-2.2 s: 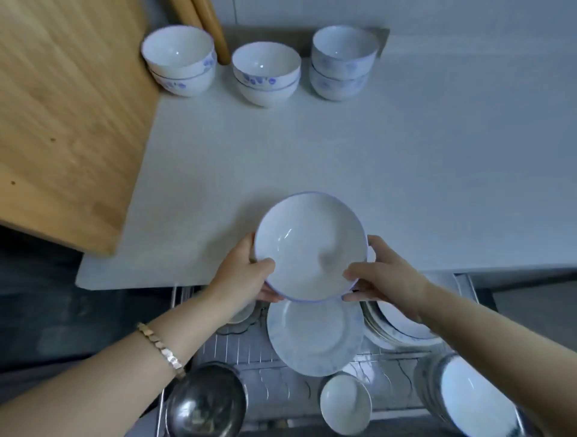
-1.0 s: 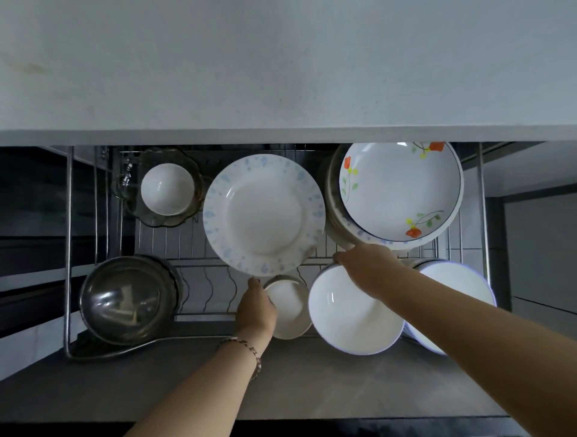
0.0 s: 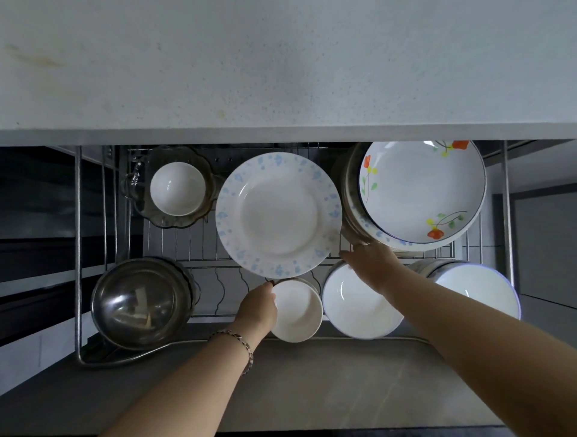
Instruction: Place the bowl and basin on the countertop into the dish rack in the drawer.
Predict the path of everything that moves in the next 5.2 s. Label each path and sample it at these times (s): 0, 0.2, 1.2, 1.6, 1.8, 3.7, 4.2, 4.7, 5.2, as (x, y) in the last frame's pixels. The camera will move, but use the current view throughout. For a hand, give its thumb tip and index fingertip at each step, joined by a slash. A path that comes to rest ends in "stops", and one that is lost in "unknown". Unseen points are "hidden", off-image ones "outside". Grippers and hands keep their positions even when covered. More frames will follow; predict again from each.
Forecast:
white blue-rimmed bowl stack: (362, 301) (363, 300) (382, 312) hidden hidden hidden hidden hidden hidden
white bowl stack with blue flowers: outside outside outside outside outside (375, 308) stops
left hand: (269, 288)/(273, 281) (271, 288)/(273, 281) (125, 89)/(151, 117) outside outside (329, 315)/(316, 292) (326, 149)/(335, 153) outside outside
right hand: (358, 259)/(346, 252) (358, 258)/(348, 257) (234, 89)/(238, 103) outside outside (411, 269)/(396, 257) (404, 186)/(387, 198) outside outside

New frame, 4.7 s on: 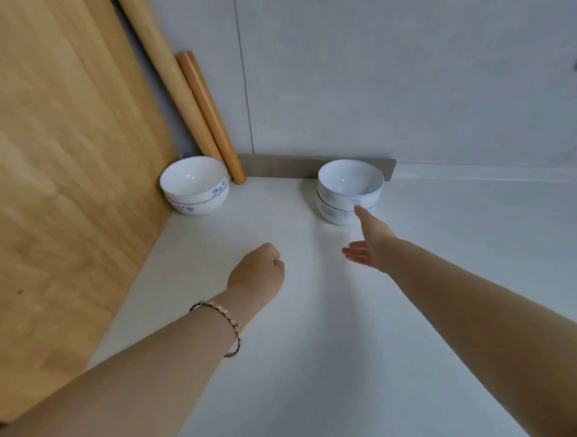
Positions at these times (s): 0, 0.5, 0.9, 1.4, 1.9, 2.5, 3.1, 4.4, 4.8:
pale blue bowl stack: (350, 189) (347, 191) (350, 307) outside outside outside outside outside outside
left hand: (272, 259)/(279, 257) (269, 265)/(279, 256) (307, 301)/(290, 292) outside outside outside outside outside outside
right hand: (354, 207)/(355, 227) (346, 213)/(350, 205) (371, 343)/(358, 329) outside outside outside outside outside outside

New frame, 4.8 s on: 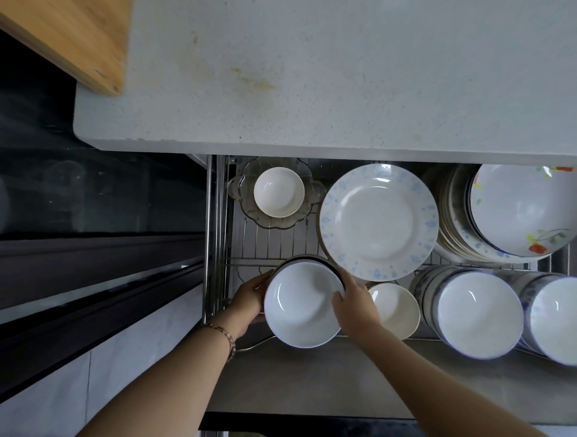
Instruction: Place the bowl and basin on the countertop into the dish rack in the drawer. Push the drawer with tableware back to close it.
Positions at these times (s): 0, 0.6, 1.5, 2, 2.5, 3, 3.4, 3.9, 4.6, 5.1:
pale blue bowl stack: (304, 304) (318, 303) (309, 285) stops
white bowl stack with blue flowers: outside outside outside outside outside outside outside (517, 336) (557, 359) (557, 359)
stainless steel basin: (302, 259) (300, 264) hidden hidden hidden hidden hidden hidden hidden (318, 326)
left hand: (273, 276)/(280, 273) (300, 285)/(294, 272) (273, 131)/(277, 157) outside outside outside (532, 302)/(519, 254) (463, 332)/(453, 304) (442, 343)/(448, 353) outside
right hand: (337, 293)/(333, 262) (353, 300)/(343, 268) (370, 178)/(353, 176) outside outside outside outside (550, 351)/(532, 319) outside outside

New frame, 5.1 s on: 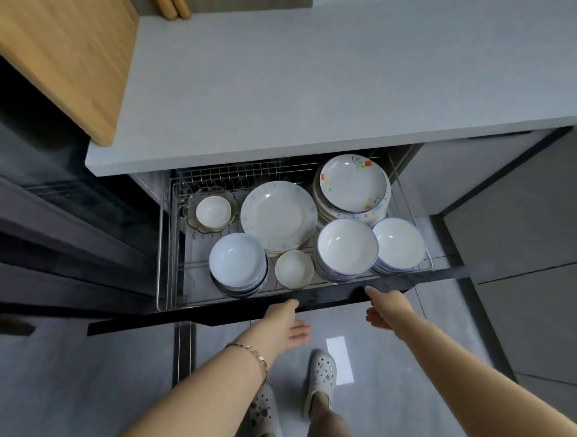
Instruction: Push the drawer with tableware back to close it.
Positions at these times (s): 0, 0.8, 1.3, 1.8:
dish rack drawer with dark front: (293, 261) (293, 242) (285, 199) (283, 181)
left hand: (298, 305)/(301, 314) (289, 276)/(299, 273) (276, 199)/(284, 199) (272, 177)/(273, 160)
right hand: (365, 290)/(369, 307) (362, 253)/(362, 266) (347, 200)/(344, 203) (341, 164)/(338, 165)

